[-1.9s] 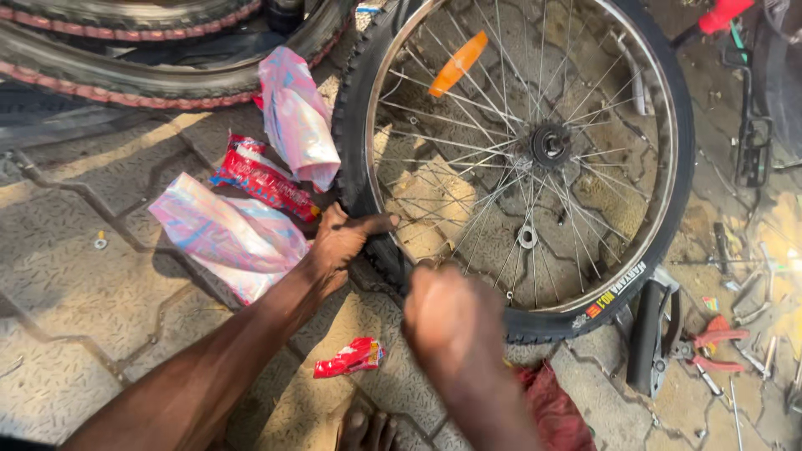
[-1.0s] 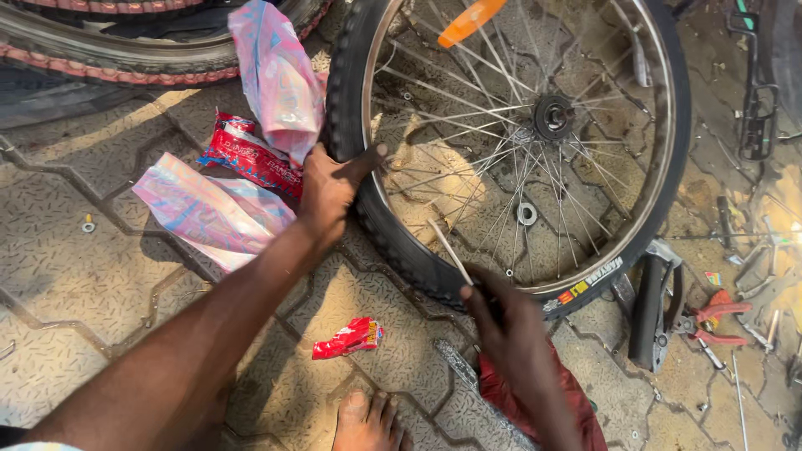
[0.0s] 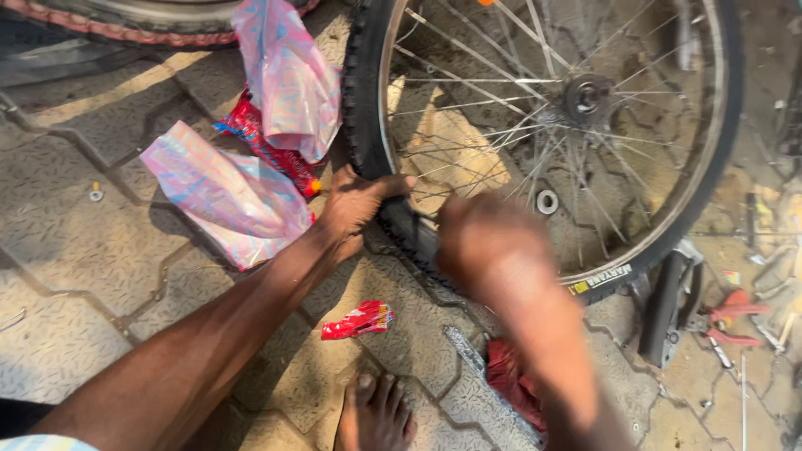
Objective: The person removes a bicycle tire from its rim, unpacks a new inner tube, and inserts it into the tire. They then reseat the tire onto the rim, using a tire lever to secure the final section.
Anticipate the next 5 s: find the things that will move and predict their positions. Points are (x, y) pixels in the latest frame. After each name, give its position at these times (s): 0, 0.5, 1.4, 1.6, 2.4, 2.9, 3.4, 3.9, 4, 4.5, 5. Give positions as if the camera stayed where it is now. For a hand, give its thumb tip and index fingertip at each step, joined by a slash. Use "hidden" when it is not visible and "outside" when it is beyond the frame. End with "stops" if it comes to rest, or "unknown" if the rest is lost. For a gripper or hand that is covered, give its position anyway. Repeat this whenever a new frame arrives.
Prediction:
bicycle wheel with black tire: (546, 103) (555, 115) (559, 109) (557, 109) (541, 100) (557, 103) (561, 106) (551, 99) (564, 102) (547, 96) (543, 91)
metal tire lever with brown handle: (436, 227) (419, 267) (504, 269) (500, 244) (446, 325) (461, 358) stops
left hand: (412, 182)/(399, 176) (417, 183)/(409, 180) (411, 186)/(409, 184) (420, 184)/(397, 201) (417, 168)/(406, 169) (426, 146)/(394, 137) (419, 159)/(393, 167) (417, 138)/(361, 138) (424, 141)/(362, 138) (456, 193)/(406, 156) (456, 204)/(455, 142)
right hand: (459, 225)/(465, 228) (406, 333)/(434, 275) (519, 275)/(506, 259) (517, 242)/(492, 232) (455, 355)/(461, 317) (452, 255)/(469, 227) (434, 240)/(453, 237) (411, 255)/(445, 221) (419, 259)/(466, 213) (624, 222)/(607, 207) (641, 187)/(635, 184)

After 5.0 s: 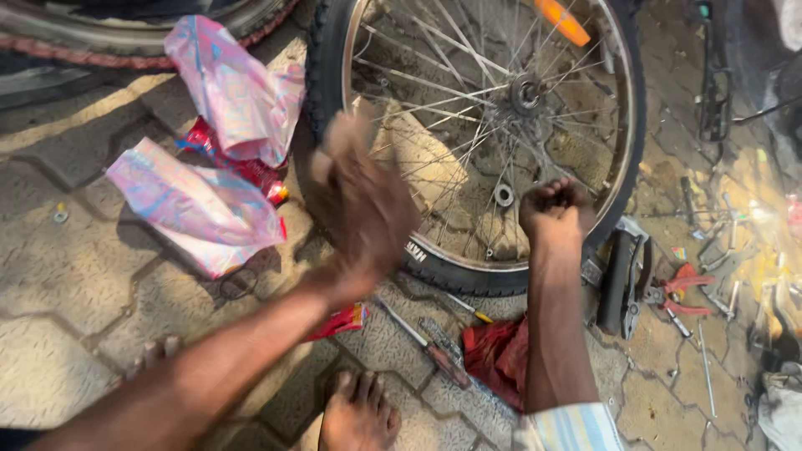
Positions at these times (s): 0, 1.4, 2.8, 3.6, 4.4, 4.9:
bicycle wheel with black tire: (481, 103) (493, 118) (488, 104) (494, 98) (493, 104) (488, 110)
metal tire lever with brown handle: (424, 342) (424, 342) (424, 342) (424, 342) (432, 356) (433, 346)
left hand: (413, 206)/(405, 150) (417, 160)/(381, 164) (398, 208)/(375, 215) (404, 235)/(361, 205) (403, 239)/(350, 210) (396, 225)/(366, 203)
right hand: (582, 183)/(575, 181) (507, 238)/(503, 237) (417, 214)/(420, 206) (414, 212)/(406, 198) (357, 330)/(358, 309) (472, 358)/(487, 338)

